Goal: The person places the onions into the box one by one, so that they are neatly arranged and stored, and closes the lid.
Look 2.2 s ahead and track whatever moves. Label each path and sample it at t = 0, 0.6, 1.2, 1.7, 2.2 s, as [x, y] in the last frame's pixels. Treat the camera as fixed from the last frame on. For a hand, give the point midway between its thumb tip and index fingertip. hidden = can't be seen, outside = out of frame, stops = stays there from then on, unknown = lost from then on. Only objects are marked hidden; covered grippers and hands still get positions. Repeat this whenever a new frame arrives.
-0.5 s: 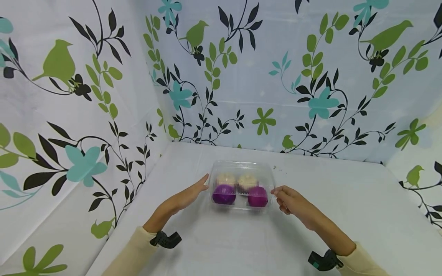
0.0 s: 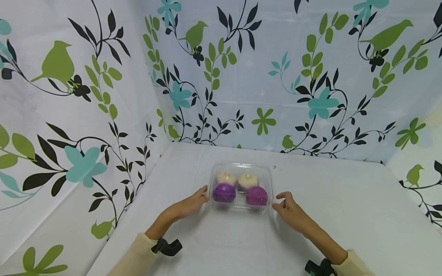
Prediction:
left hand: [205, 190] [206, 200] stops
right hand: [269, 202] [268, 209] stops

